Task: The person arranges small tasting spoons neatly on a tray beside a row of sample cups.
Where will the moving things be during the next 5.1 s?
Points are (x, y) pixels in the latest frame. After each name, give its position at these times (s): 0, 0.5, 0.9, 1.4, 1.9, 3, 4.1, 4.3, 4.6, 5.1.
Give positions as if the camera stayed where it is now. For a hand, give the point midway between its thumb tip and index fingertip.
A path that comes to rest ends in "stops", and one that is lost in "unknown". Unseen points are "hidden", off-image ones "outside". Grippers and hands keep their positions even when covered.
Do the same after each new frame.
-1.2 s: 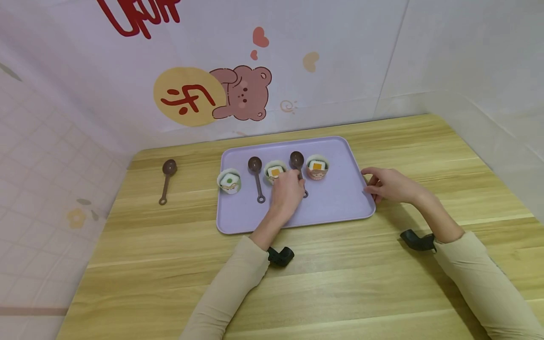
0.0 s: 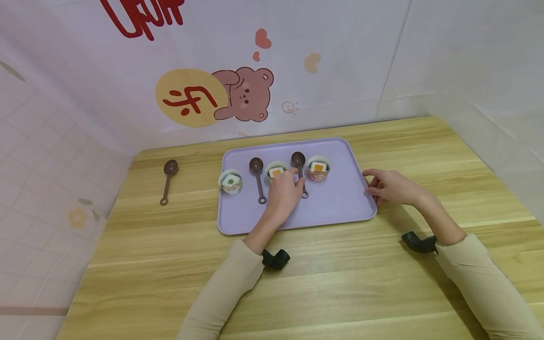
left hand: (303, 174) (305, 174) (307, 172) (308, 171) (300, 167) (268, 149) (225, 135) (216, 134) (205, 134) (192, 136)

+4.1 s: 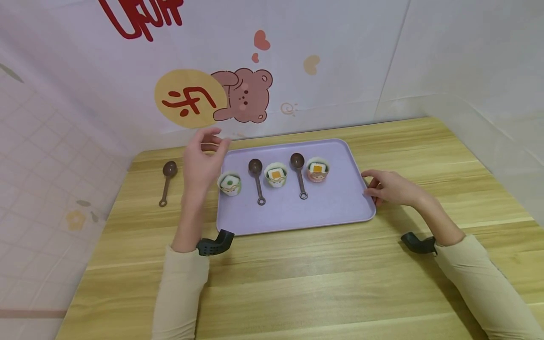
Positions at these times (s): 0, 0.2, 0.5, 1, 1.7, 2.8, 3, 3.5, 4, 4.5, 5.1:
left hand: (223, 135) (214, 135) (204, 134) (190, 137) (176, 143) (157, 164) (157, 168) (161, 176) (163, 184) (167, 186) (168, 183)

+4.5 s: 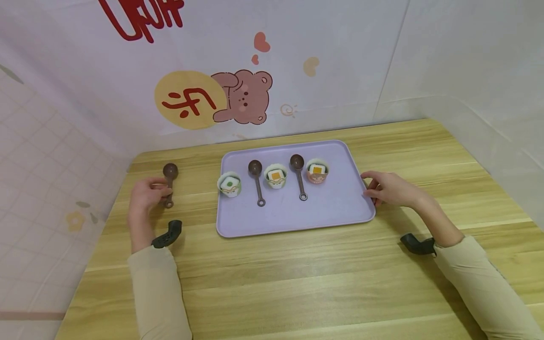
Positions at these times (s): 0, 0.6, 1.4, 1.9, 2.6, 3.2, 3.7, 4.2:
brown plastic tasting spoon: (169, 184) (170, 183) (167, 169) (178, 162) (191, 157) (206, 152) (218, 149) (226, 147)
left hand: (167, 187) (168, 184) (166, 172) (177, 165) (190, 159) (205, 155) (217, 153) (226, 152)

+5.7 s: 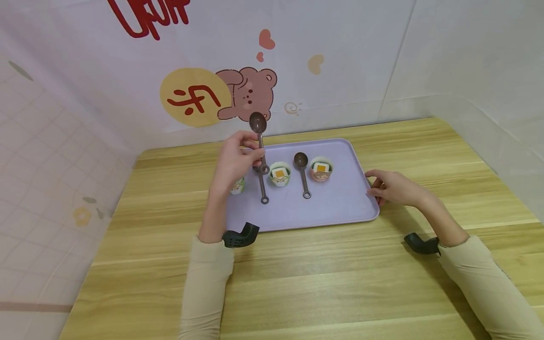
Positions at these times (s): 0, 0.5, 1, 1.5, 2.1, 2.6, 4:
brown plastic tasting spoon: (261, 141) (272, 138) (286, 138) (298, 140) (314, 139) (327, 139) (347, 152)
left hand: (262, 145) (273, 143) (288, 142) (300, 145) (316, 143) (329, 143) (349, 152)

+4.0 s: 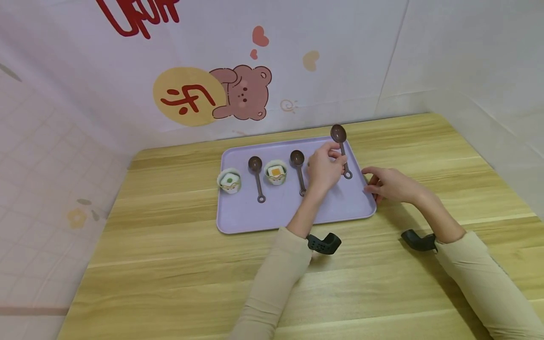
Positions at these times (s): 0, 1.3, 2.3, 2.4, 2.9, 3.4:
brown plastic tasting spoon: (343, 150) (350, 161) (346, 167) stops
left hand: (345, 150) (355, 167) (351, 173) (351, 173) (353, 174) (356, 172)

